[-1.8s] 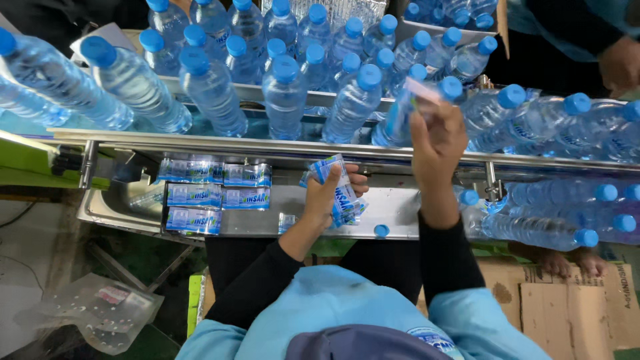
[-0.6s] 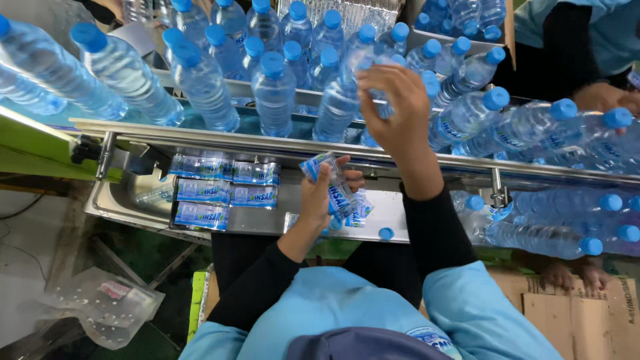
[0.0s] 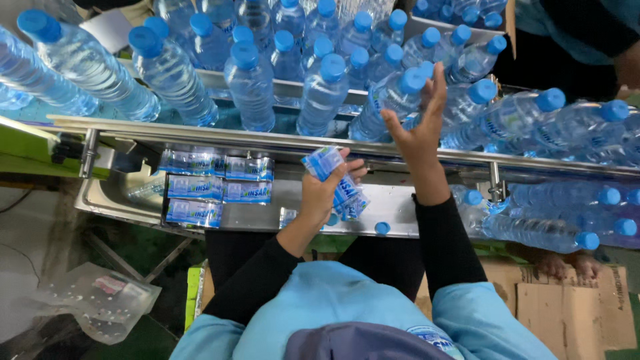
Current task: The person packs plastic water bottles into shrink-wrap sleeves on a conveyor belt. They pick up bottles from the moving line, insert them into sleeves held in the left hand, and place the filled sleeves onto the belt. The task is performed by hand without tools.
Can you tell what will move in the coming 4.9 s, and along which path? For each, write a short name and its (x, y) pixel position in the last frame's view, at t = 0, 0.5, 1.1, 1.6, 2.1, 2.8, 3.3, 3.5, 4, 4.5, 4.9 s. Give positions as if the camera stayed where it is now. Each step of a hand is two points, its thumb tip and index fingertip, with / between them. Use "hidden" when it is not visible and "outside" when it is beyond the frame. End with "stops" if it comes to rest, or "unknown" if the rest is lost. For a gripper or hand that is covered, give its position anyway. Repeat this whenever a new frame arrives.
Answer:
bunch of blue label sleeves: (334, 177) (332, 175) (321, 171) (329, 180) (325, 173) (338, 178) (327, 181) (329, 178) (339, 169) (320, 172) (322, 176)
single blue label sleeve: hidden (343, 162) (355, 92) (355, 92) hidden hidden hidden hidden hidden hidden hidden
single blue label sleeve: hidden hidden hidden (367, 150) (400, 78) (476, 123) (476, 123) (476, 123) hidden hidden hidden
single blue label sleeve: hidden hidden hidden hidden hidden hidden (383, 64) (385, 80) (456, 130) stops
single blue label sleeve: hidden hidden hidden hidden hidden hidden hidden hidden hidden (334, 150) (349, 65)
left hand: (345, 165)/(346, 148) (344, 163)/(342, 166) (334, 158)/(335, 145) (325, 157)/(344, 161) (338, 166)/(342, 151) (346, 165)/(347, 166) (334, 168)/(347, 161) (339, 173)/(350, 161) (356, 162)/(357, 161) (342, 160)/(340, 161) (328, 173)/(338, 157)
right hand: (384, 110)/(444, 69) (347, 175)/(351, 167) (347, 101)/(387, 50) (384, 143)/(386, 143) (400, 82)/(404, 82) (347, 175)/(359, 164) (360, 69)/(367, 64) (377, 78)/(391, 67) (387, 141)/(453, 118) (338, 157)/(345, 153) (373, 55)/(362, 44)

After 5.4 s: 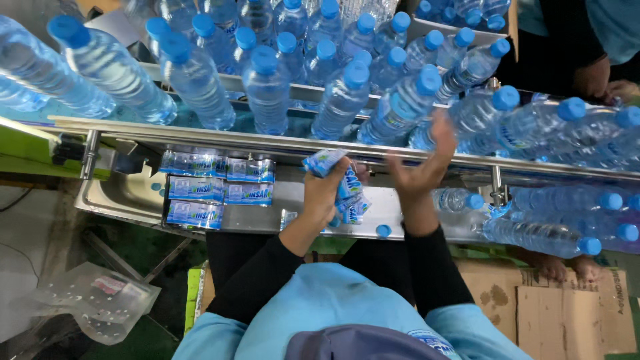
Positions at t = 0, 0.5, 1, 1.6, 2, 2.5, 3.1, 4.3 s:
bunch of blue label sleeves: (334, 172) (323, 177) (320, 173) (337, 176) (338, 180) (340, 179) (339, 183) (354, 181)
single blue label sleeve: hidden (341, 61) (372, 75) (411, 113) hidden hidden hidden hidden
single blue label sleeve: hidden hidden hidden hidden (419, 81) (420, 120) hidden hidden
single blue label sleeve: hidden hidden hidden hidden hidden hidden (446, 86) (507, 128)
left hand: (345, 160)/(350, 161) (327, 158)/(344, 159) (332, 161)/(334, 143) (349, 161)/(349, 168) (341, 164)/(358, 162) (362, 171)/(361, 169) (350, 179)/(358, 167) (386, 181)/(375, 172)
right hand: (385, 147)/(438, 123) (333, 77)/(346, 74) (365, 85)/(371, 64) (347, 174)/(359, 163) (407, 76)/(408, 74) (396, 163)/(449, 132) (449, 81)/(453, 76) (399, 178)/(446, 139)

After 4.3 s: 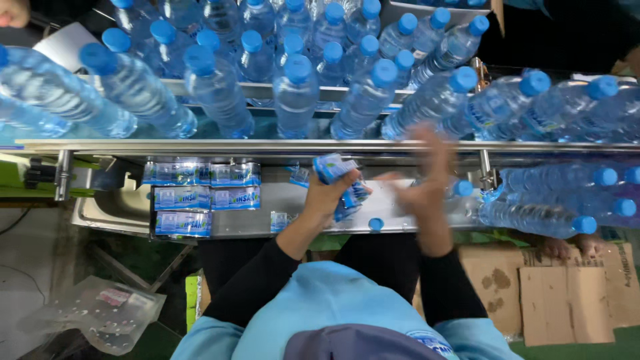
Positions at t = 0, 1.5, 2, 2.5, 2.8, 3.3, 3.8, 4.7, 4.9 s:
single blue label sleeve: hidden (393, 72) (410, 100) hidden hidden hidden hidden hidden hidden
single blue label sleeve: hidden hidden hidden (420, 131) (433, 87) (456, 104) (456, 104) hidden hidden
single blue label sleeve: hidden hidden hidden hidden hidden hidden (341, 163) (517, 61) (519, 72)
left hand: (369, 176)/(358, 168) (337, 169)/(349, 169) (344, 166)/(348, 153) (337, 157)/(352, 169) (344, 174)/(357, 160) (360, 170)/(354, 166) (336, 164)/(336, 180) (343, 164)/(357, 175) (348, 165)/(361, 175)
right hand: (380, 173)/(425, 129) (402, 77)/(402, 75) (392, 112)/(462, 64) (431, 129)/(438, 135) (420, 76)/(449, 48) (377, 165)/(432, 124) (350, 171)/(351, 145) (526, 88)/(523, 89) (516, 82)/(514, 77)

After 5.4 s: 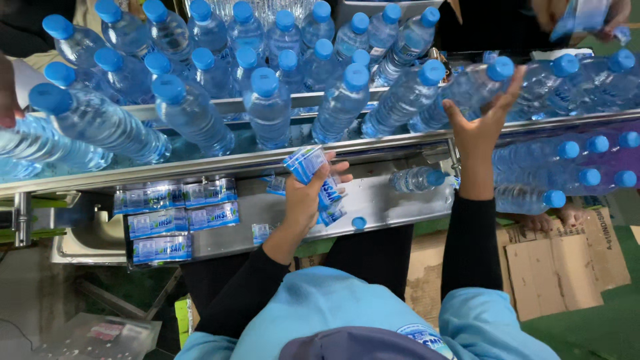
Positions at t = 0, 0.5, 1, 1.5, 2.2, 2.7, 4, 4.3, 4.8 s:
single blue label sleeve: hidden (337, 151) (388, 69) (398, 100) hidden hidden hidden hidden hidden
single blue label sleeve: hidden hidden hidden hidden (411, 82) (433, 105) hidden hidden hidden
single blue label sleeve: hidden hidden hidden hidden hidden hidden (336, 174) (339, 70) (365, 103)
left hand: (327, 166)/(334, 153) (334, 168)/(328, 160) (324, 173)/(337, 167) (331, 164)/(332, 166) (333, 178)/(335, 158) (331, 171)/(335, 173) (318, 165)/(349, 181) (302, 160)/(336, 163) (284, 157)/(313, 148)
right hand: (444, 100)/(523, 70) (341, 155)/(347, 153) (390, 76)/(395, 87) (405, 138)/(460, 105) (402, 79)/(441, 44) (336, 188)/(344, 178) (358, 164)/(365, 164) (346, 79)/(345, 77) (363, 157)/(403, 116)

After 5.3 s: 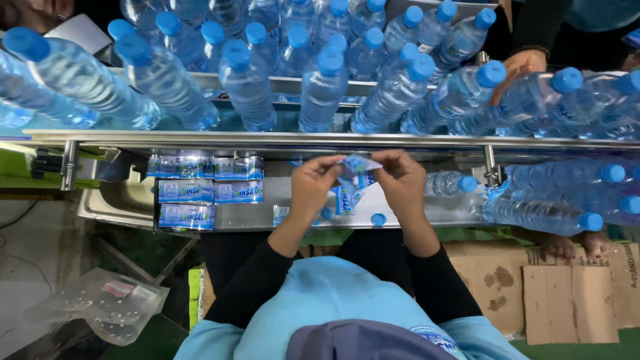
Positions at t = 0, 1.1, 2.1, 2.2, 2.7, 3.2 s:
bunch of blue label sleeves: (239, 193) (239, 193) (338, 195) (349, 195) (345, 181) (356, 174)
left hand: (343, 167)/(343, 156) (203, 206)/(195, 193) (317, 218)/(321, 199) (320, 217)/(302, 182) (362, 184)/(361, 175) (358, 162)/(373, 168)
right hand: (371, 164)/(375, 157) (439, 97)/(468, 81) (340, 204)/(344, 204) (351, 204)/(354, 202) (357, 200)/(367, 181) (472, 119)/(474, 123)

